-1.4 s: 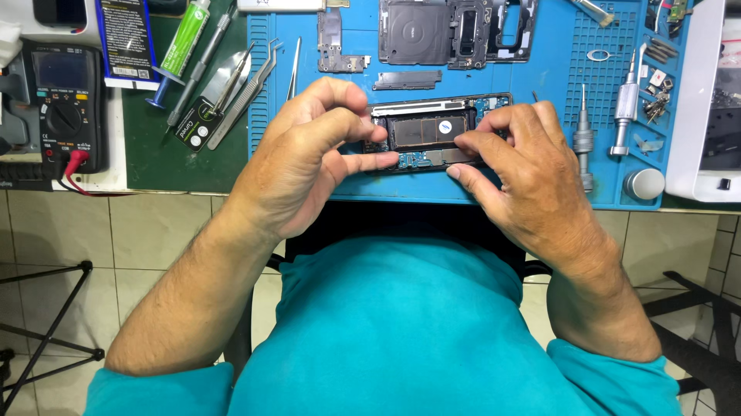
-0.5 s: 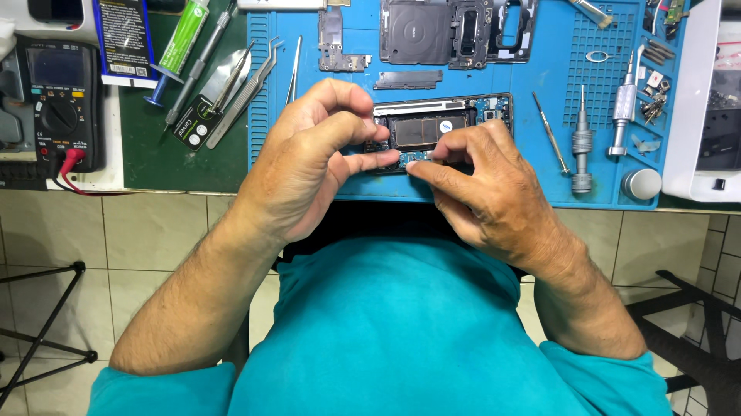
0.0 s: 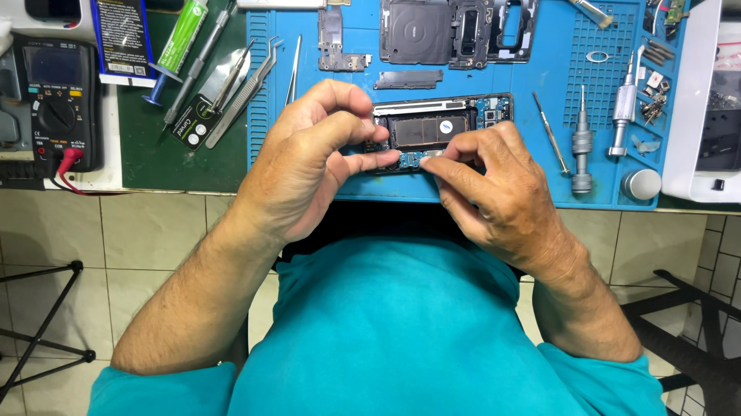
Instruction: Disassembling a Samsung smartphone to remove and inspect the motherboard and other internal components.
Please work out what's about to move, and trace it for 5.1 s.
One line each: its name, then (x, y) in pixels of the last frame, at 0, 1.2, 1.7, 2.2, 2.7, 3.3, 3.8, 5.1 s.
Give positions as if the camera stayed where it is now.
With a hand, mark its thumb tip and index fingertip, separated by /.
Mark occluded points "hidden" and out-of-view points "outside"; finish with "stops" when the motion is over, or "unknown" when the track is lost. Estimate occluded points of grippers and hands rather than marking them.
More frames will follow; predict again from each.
blue phone motherboard: (426, 155) (429, 157) (480, 150) stops
left hand: (367, 127)/(368, 110) (420, 166)/(411, 143) (418, 158)/(415, 148) (420, 159)/(417, 144) (420, 161)/(415, 145) (419, 159)/(414, 146) (419, 158)/(416, 146) (418, 158)/(419, 141)
right hand: (440, 171)/(428, 159) (438, 163)/(441, 140) (550, 144)/(538, 129) (561, 133)/(541, 113) (548, 120)/(525, 95) (514, 103)/(491, 78) (570, 98)/(546, 81) (530, 127)/(523, 106)

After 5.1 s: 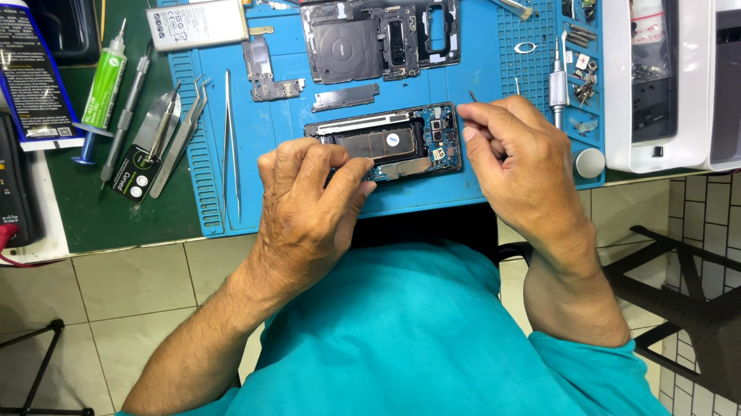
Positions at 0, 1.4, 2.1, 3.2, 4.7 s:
right hand: (471, 127)/(461, 107) (455, 180)/(445, 102) (456, 178)/(445, 104) (459, 178)/(452, 166) (520, 107)/(497, 77)

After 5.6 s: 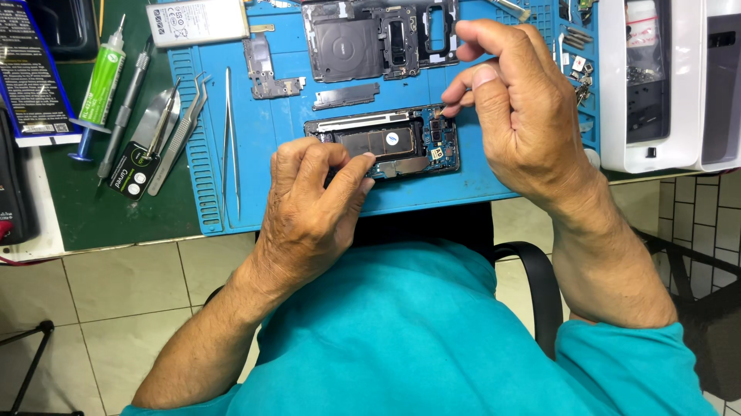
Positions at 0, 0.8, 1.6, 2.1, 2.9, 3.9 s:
right hand: (486, 67)/(458, 33) (468, 50)/(440, 24) (462, 44)/(437, 19) (467, 45)/(445, 17) (468, 38)/(449, 15) (464, 45)/(446, 22)

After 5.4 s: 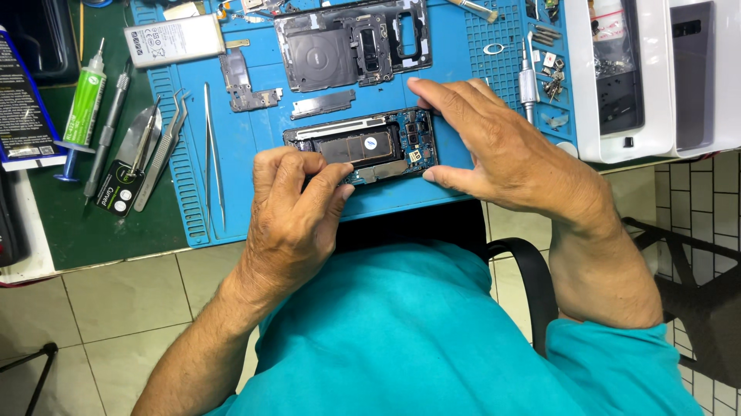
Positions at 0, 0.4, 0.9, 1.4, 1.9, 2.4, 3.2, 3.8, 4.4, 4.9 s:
thin silver screwdriver: hidden hidden hidden (472, 117) (472, 117) (472, 117) (479, 93) (478, 133) (470, 139) (433, 150)
right hand: (428, 178)/(412, 85) (429, 178)/(413, 84) (428, 177)/(413, 89) (455, 158)/(448, 116) (452, 156)/(438, 135) (467, 147)/(477, 114) (458, 98)/(461, 79) (468, 134)/(471, 131) (459, 139)/(456, 134) (430, 154)/(428, 142)

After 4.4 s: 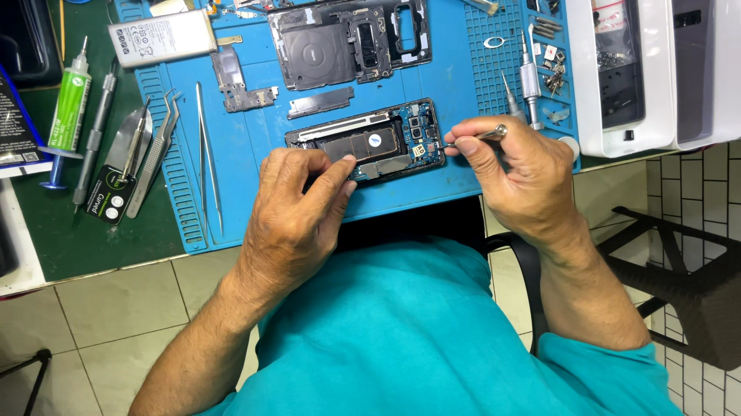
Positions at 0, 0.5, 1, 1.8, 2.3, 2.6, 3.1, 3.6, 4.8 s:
thin silver screwdriver: (477, 138) (439, 150) (449, 141) (520, 109) (505, 86) stops
right hand: (462, 136)/(459, 131) (433, 153)/(432, 141) (439, 144)/(437, 140) (498, 106)/(493, 102) (471, 121)/(482, 87) (453, 147)/(452, 125) (446, 146)/(454, 132) (451, 141)/(449, 132) (466, 144)/(468, 118)

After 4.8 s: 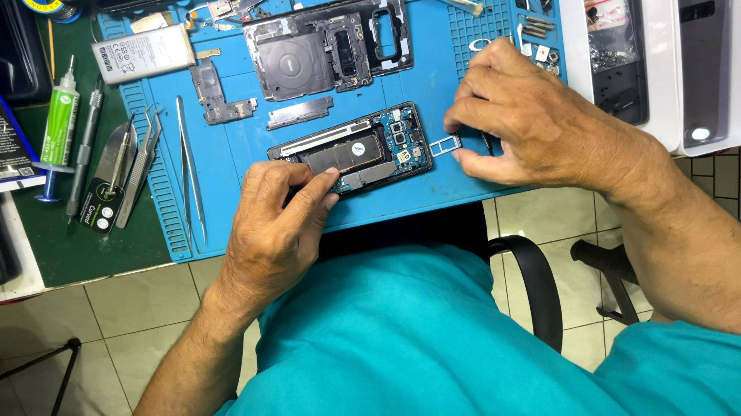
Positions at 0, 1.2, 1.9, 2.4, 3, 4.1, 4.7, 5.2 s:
blue phone motherboard: (393, 166) (381, 160) (371, 158) (312, 117) (286, 108) (396, 164) (416, 164) (417, 163)
SIM card tray: (445, 146) (445, 155) (440, 144) (402, 86) (376, 54) (383, 64) stops
left hand: (331, 190)/(330, 171) (319, 190)/(314, 169) (309, 190)/(306, 172) (263, 181)/(254, 162) (242, 180)/(232, 161) (318, 188)/(315, 172) (335, 167)/(338, 159) (337, 171)/(342, 159)
right hand: (452, 151)/(452, 125) (447, 159)/(434, 126) (440, 150)/(444, 143) (407, 79)/(412, 58) (393, 38)/(391, 43) (442, 148)/(426, 134) (447, 169)/(443, 136) (453, 155)/(444, 135)

